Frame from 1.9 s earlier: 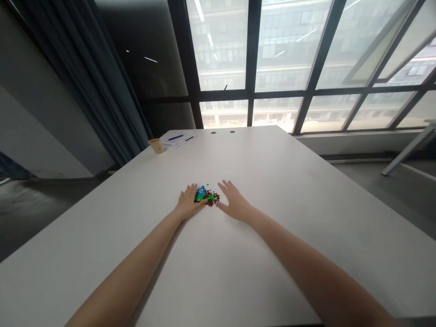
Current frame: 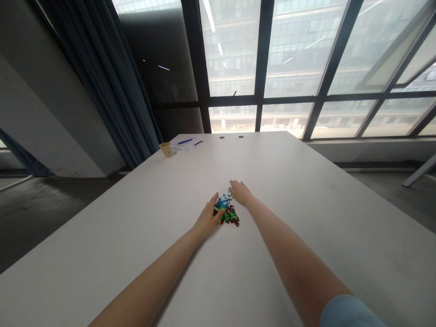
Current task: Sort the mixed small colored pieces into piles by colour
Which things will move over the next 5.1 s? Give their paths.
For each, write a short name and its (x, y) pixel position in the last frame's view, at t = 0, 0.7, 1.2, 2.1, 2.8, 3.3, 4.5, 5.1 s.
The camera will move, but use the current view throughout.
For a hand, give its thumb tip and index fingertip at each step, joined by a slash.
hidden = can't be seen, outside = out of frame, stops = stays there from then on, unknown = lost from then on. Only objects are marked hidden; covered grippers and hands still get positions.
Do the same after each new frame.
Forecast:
small brown brick: hidden hidden hidden (253, 220) (261, 207) stops
small brown brick: hidden hidden hidden hidden hidden hidden (252, 223) (264, 209)
left hand: (224, 209)/(219, 193) (220, 202)/(220, 196) (239, 223)/(235, 215) (252, 222)/(249, 219) (237, 220)/(241, 219) (237, 219)/(239, 220) (251, 225)/(250, 220) (239, 219)/(244, 217)
right hand: (229, 189)/(229, 182) (246, 218)/(241, 205) (250, 230)/(244, 222) (254, 223)/(251, 220) (267, 214)/(266, 216) (264, 218)/(261, 220) (255, 225)/(253, 224) (267, 210)/(266, 210)

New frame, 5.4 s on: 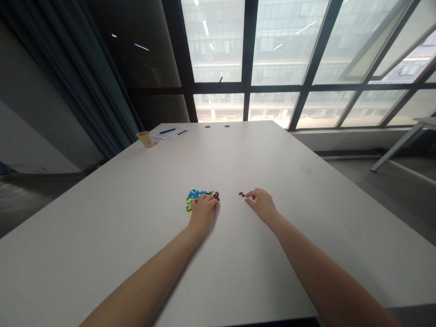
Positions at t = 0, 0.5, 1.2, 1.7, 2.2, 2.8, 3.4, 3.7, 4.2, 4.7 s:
tiny pink piece: hidden hidden (229, 210) (248, 197) (266, 190) (261, 192) stops
small green brick: hidden hidden hidden hidden hidden hidden (225, 208) (228, 211) (245, 211) (242, 211)
left hand: (216, 204)/(219, 206) (219, 202)/(222, 203) (231, 207)/(230, 212) (210, 202)/(211, 204) (208, 210)/(213, 212) (209, 206)/(215, 206) (226, 210)/(222, 200) (226, 212)/(223, 202) (213, 210)/(215, 209) (211, 209)/(213, 206)
right hand: (247, 199)/(246, 198) (241, 201)/(239, 200) (231, 210)/(229, 210) (249, 195)/(248, 196) (267, 189)/(267, 190) (266, 192)/(261, 192) (230, 214)/(226, 209) (230, 213)/(226, 208) (247, 210)/(246, 211) (248, 207)/(247, 206)

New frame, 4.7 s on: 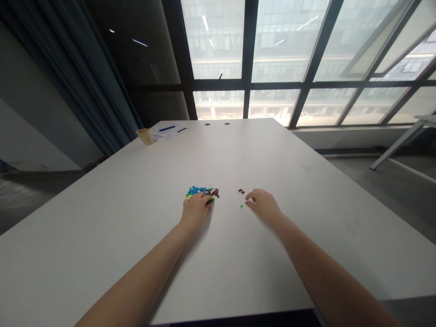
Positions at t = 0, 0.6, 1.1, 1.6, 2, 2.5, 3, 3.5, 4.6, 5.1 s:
small green brick: hidden hidden (229, 204) (245, 210) stops
tiny green piece: hidden hidden hidden hidden hidden (217, 200) (228, 206) (244, 203) hidden hidden
tiny brown piece: hidden hidden hidden hidden hidden hidden hidden hidden (220, 202) (230, 204)
left hand: (210, 204)/(213, 201) (212, 200)/(213, 200) (226, 203)/(228, 204) (214, 206)/(215, 203) (208, 204)/(212, 206) (215, 201)/(219, 202) (228, 206)/(228, 209) (215, 203)/(218, 200) (222, 202)/(218, 200) (230, 204)/(227, 204)
right hand: (247, 202)/(246, 201) (242, 203)/(240, 204) (231, 205)/(228, 202) (249, 211)/(247, 210) (248, 210)/(247, 210) (243, 203)/(244, 204) (232, 209)/(228, 206) (246, 203)/(243, 205) (242, 203)/(238, 203) (232, 207)/(227, 205)

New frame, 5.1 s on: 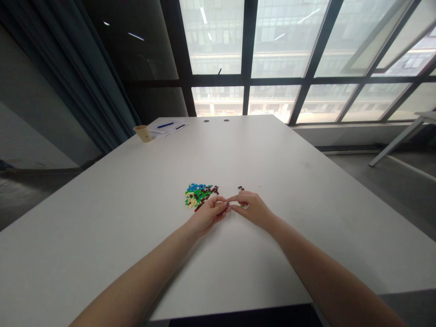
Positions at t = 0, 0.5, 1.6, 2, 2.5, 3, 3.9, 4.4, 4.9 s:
tiny brown piece: (229, 203) (248, 193) (242, 186) (242, 186) hidden hidden hidden hidden hidden
small brown brick: hidden hidden (224, 200) (227, 205) (238, 184) stops
long green brick: hidden hidden hidden hidden hidden hidden (228, 201) (245, 213) (244, 211)
left hand: (229, 203)/(226, 202) (210, 209)/(209, 205) (223, 203)/(221, 195) (226, 206)/(222, 196) (206, 201)/(207, 197) (201, 201)/(204, 200) (224, 202)/(227, 200) (213, 203)/(213, 198) (207, 201)/(209, 199)
right hand: (231, 206)/(226, 203) (251, 192)/(248, 192) (233, 203)/(227, 199) (229, 207)/(222, 205) (240, 186)/(237, 184) (248, 185)/(240, 182) (232, 205)/(230, 200) (250, 211)/(247, 212) (252, 202)/(252, 202)

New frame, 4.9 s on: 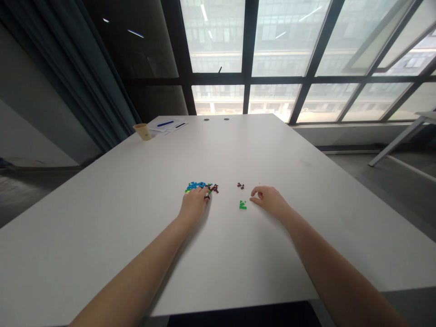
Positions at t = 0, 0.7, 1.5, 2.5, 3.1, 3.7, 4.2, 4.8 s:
left hand: (207, 198)/(209, 196) (210, 195)/(214, 189) (214, 196)/(217, 199) (223, 199)/(225, 195) (213, 195)/(218, 196) (218, 193)/(219, 190) (230, 199)/(224, 187) (220, 190)/(219, 186)
right hand: (252, 198)/(252, 199) (250, 196)/(250, 197) (250, 196)/(249, 198) (245, 191)/(242, 192) (247, 191)/(245, 191) (251, 190)/(246, 186) (235, 201)/(229, 195) (238, 197)/(236, 196)

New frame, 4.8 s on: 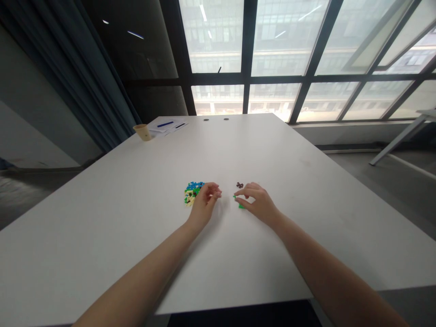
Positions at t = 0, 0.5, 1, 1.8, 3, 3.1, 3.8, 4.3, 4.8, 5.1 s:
small green brick: (235, 197) (245, 206) stops
small brown brick: hidden hidden (213, 198) (230, 201) (238, 187) (238, 187) hidden hidden hidden hidden
small brown brick: hidden hidden hidden hidden (223, 195) (226, 197) (240, 191) (243, 189) (241, 188) hidden
left hand: (219, 192)/(218, 188) (213, 199)/(216, 200) (213, 196)/(216, 195) (229, 203)/(225, 198) (221, 197)/(224, 197) (224, 198)/(227, 196) (220, 197)/(221, 197) (212, 197)/(217, 194) (215, 199)/(218, 199) (221, 199)/(227, 200)
right hand: (237, 199)/(235, 198) (250, 206)/(249, 204) (247, 199)/(246, 199) (233, 203)/(231, 203) (251, 190)/(244, 186) (247, 192)/(239, 188) (242, 193)/(240, 192) (250, 193)/(244, 192) (251, 190)/(245, 188) (244, 194)/(237, 194)

